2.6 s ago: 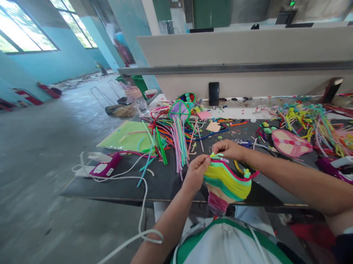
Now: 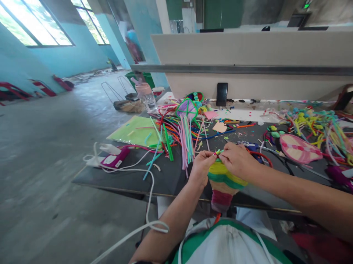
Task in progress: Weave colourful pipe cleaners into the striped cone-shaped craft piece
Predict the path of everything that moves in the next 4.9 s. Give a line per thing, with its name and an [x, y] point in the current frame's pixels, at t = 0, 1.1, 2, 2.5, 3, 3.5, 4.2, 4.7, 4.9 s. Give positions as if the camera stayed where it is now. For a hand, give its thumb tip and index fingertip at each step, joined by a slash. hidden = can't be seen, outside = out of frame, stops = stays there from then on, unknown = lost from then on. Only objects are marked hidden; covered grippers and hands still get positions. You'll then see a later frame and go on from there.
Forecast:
striped cone-shaped pipe cleaner craft: [225, 183] [229, 183] [226, 181] [228, 180] [229, 181] [210, 150] [214, 156] stops
left hand: [219, 156]/[214, 156] [222, 157]/[215, 156] [218, 155]/[214, 153] [218, 156]/[215, 156] [219, 161]/[217, 160] [200, 128]/[196, 128] [205, 127]/[205, 130] [203, 130]/[203, 130] [204, 131]/[204, 130]
right hand: [220, 156]/[222, 161] [222, 154]/[225, 155] [225, 153]/[228, 157] [213, 149]/[214, 152] [208, 149]/[210, 151] [243, 118]/[234, 118] [229, 134]/[225, 135] [229, 137]/[225, 137] [228, 138]/[225, 139]

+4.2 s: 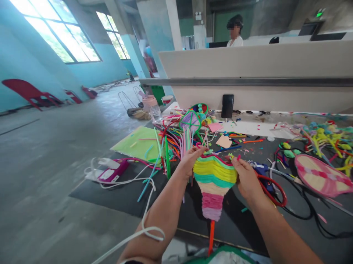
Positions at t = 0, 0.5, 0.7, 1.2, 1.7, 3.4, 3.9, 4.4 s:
striped cone-shaped pipe cleaner craft: [214, 182] [213, 181] [214, 180] [214, 181] [214, 179] [217, 180] [225, 176] [226, 208]
right hand: [232, 158]/[228, 157] [232, 160]/[228, 159] [231, 161]/[228, 162] [229, 162]/[227, 161] [231, 162]/[227, 157] [231, 163]/[227, 156] [244, 156]/[237, 150] [240, 171]/[231, 167]

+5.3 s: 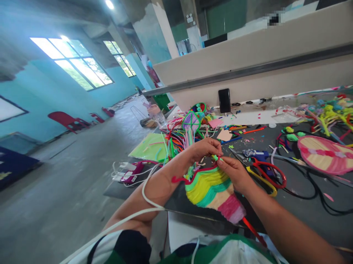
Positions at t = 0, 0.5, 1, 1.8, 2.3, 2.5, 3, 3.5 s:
striped cone-shaped pipe cleaner craft: [214, 192] [213, 190] [215, 183] [213, 183] [211, 187] [210, 188] [211, 191] [214, 189]
left hand: [224, 155]/[220, 155] [220, 151]/[222, 152] [193, 156]/[194, 152] [191, 161]/[188, 161] unknown
right hand: [219, 163]/[213, 165] [218, 160]/[214, 160] [222, 155]/[219, 157] [221, 157]/[218, 158] [216, 161]/[214, 161] [216, 161]/[213, 162] [214, 162]/[211, 164] [215, 162]/[214, 161]

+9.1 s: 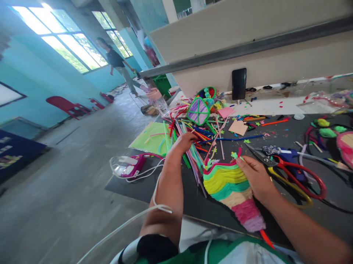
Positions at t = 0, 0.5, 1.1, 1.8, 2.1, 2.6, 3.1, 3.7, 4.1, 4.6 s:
striped cone-shaped pipe cleaner craft: [232, 190] [231, 190] [232, 191] [236, 186] [237, 187] [238, 186] [239, 183] [239, 183] [239, 184] [236, 190]
long crimson pipe cleaner: hidden hidden hidden [166, 154] [159, 171] [166, 168] [181, 170] [188, 159] [189, 162] [196, 167]
left hand: [192, 140]/[198, 139] [195, 141]/[201, 135] [200, 136]/[203, 137] [131, 158]/[128, 158] [123, 185]/[120, 186] [137, 186]/[136, 186] [162, 173]/[128, 164] [197, 161]/[200, 153] [190, 167]/[195, 159] [205, 166]/[207, 161]
right hand: [236, 161]/[233, 162] [236, 160]/[233, 162] [237, 160]/[233, 163] [249, 157]/[244, 156] [251, 157]/[245, 155] [252, 156]/[245, 154] [253, 153]/[246, 154] [254, 155]/[245, 155] [253, 157]/[245, 157] [248, 162]/[242, 165]

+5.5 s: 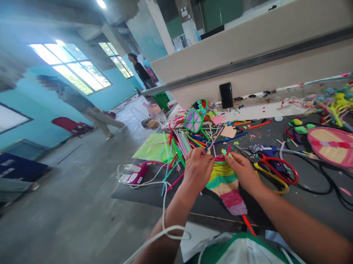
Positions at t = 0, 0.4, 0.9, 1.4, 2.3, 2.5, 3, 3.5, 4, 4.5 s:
striped cone-shaped pipe cleaner craft: [224, 183] [227, 183] [226, 186] [226, 175] [225, 179] [225, 180] [222, 181] [221, 178] [231, 172] [229, 177]
long crimson pipe cleaner: [196, 166] [201, 162] [215, 156] [216, 152] [219, 156] [218, 154] [211, 148] [210, 146] [220, 135] [213, 142]
left hand: [212, 160]/[212, 159] [218, 158]/[218, 159] [238, 151]/[239, 152] unknown
right hand: [226, 158]/[223, 161] [227, 156]/[224, 160] [224, 160]/[223, 160] [235, 148]/[230, 151] [233, 146]/[229, 143] [224, 144]/[222, 147] [210, 142]/[210, 147] [211, 138]/[208, 141] [221, 125]/[219, 130] [207, 137]/[209, 143]

